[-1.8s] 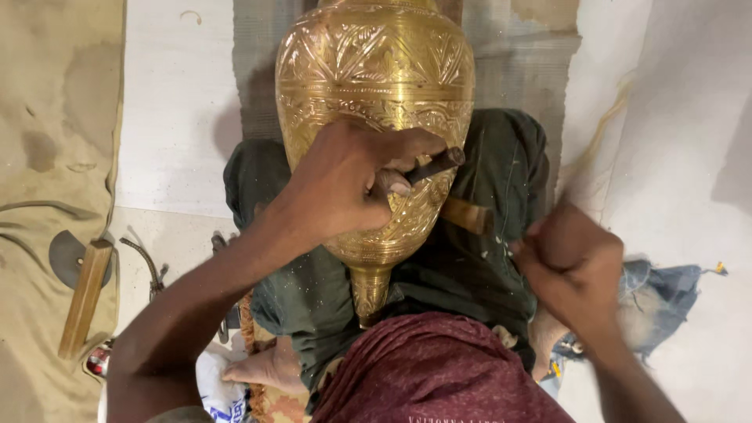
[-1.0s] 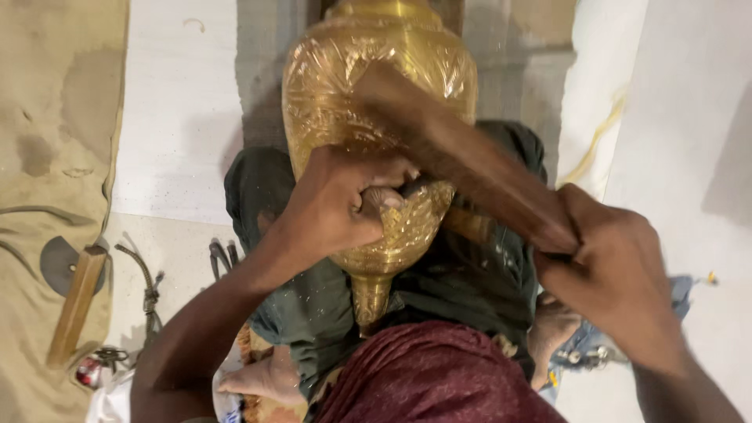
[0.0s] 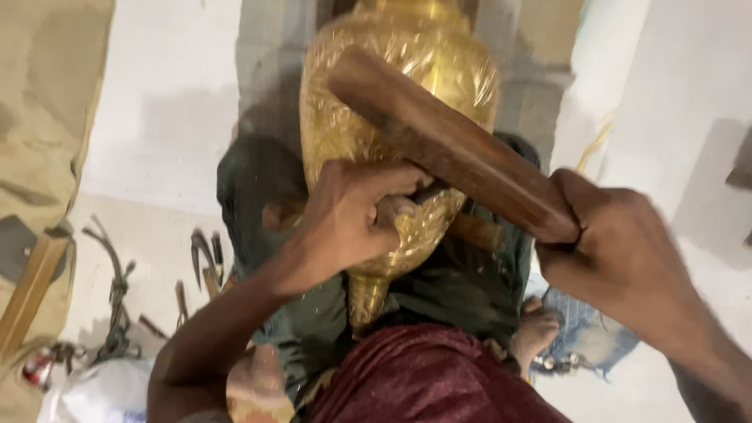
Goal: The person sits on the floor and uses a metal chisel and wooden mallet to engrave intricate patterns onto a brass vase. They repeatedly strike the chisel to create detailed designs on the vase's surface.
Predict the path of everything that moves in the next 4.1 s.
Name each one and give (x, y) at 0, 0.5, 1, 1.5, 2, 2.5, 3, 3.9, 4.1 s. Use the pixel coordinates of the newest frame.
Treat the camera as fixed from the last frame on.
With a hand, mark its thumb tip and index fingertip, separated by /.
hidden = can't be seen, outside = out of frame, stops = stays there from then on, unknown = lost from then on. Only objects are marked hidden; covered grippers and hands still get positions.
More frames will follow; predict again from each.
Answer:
dark metal chisel: (425, 193) (408, 187) (356, 138) (368, 152) (364, 160) (376, 168) (371, 169) (362, 172) (361, 178)
long wooden mallet stick: (454, 143) (465, 155) (569, 256) (440, 106) (260, 32) (250, 107) (350, 148) (234, 73) (239, 96)
left hand: (392, 213)/(429, 171) (382, 199)/(407, 178) (376, 161)/(341, 117) (381, 175)/(349, 135) (372, 180)/(344, 140) (376, 180)/(348, 144) (376, 182)/(351, 159) (373, 185)/(346, 153) (373, 181)/(345, 154)
right hand: (553, 237)/(554, 242) (556, 256)/(560, 245) (502, 325)/(521, 304) (553, 231)/(549, 196) (559, 176)/(537, 98) (483, 133)/(452, 80) (495, 153)/(467, 104) (494, 141)/(473, 93) (467, 146)/(437, 115)

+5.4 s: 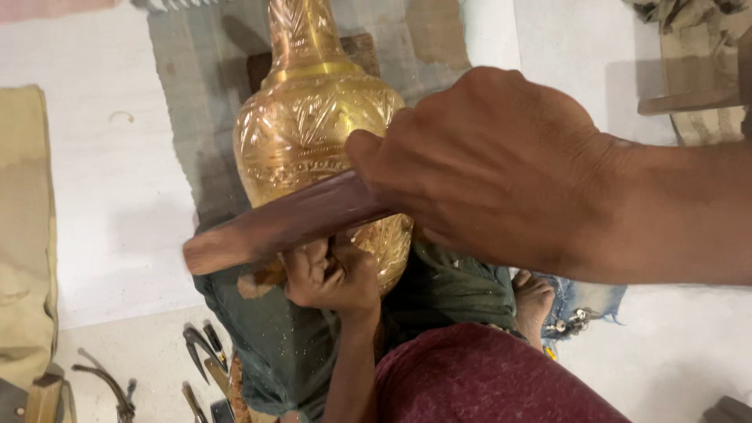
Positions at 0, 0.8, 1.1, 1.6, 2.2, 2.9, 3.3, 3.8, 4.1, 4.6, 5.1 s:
dark metal chisel: hidden hidden hidden hidden (334, 142) (407, 158) (409, 160) (407, 157) (406, 153) (402, 151) (395, 152)
long wooden mallet stick: (311, 214) (293, 225) (227, 240) (231, 249) (531, 145) (483, 186) (489, 162) (486, 124) (517, 95) (464, 110) (524, 70)
left hand: (332, 241)/(318, 223) (347, 247)/(330, 241) (357, 248)/(332, 238) (348, 245)/(350, 257) (325, 162)/(330, 116) (363, 172)/(418, 130) (374, 174)/(422, 133) (368, 176)/(413, 137) (365, 165)/(412, 131) (364, 157)/(403, 129) (356, 169)/(400, 127)
right hand: (425, 191)/(405, 162) (406, 195)/(359, 148) (427, 226)/(387, 176) (420, 223)/(377, 168) (485, 243)/(495, 234) (473, 263)/(481, 248) (485, 248)/(496, 237) (479, 223)/(487, 210) (481, 219)/(488, 206) (488, 217)/(489, 203) (481, 200)/(485, 188)

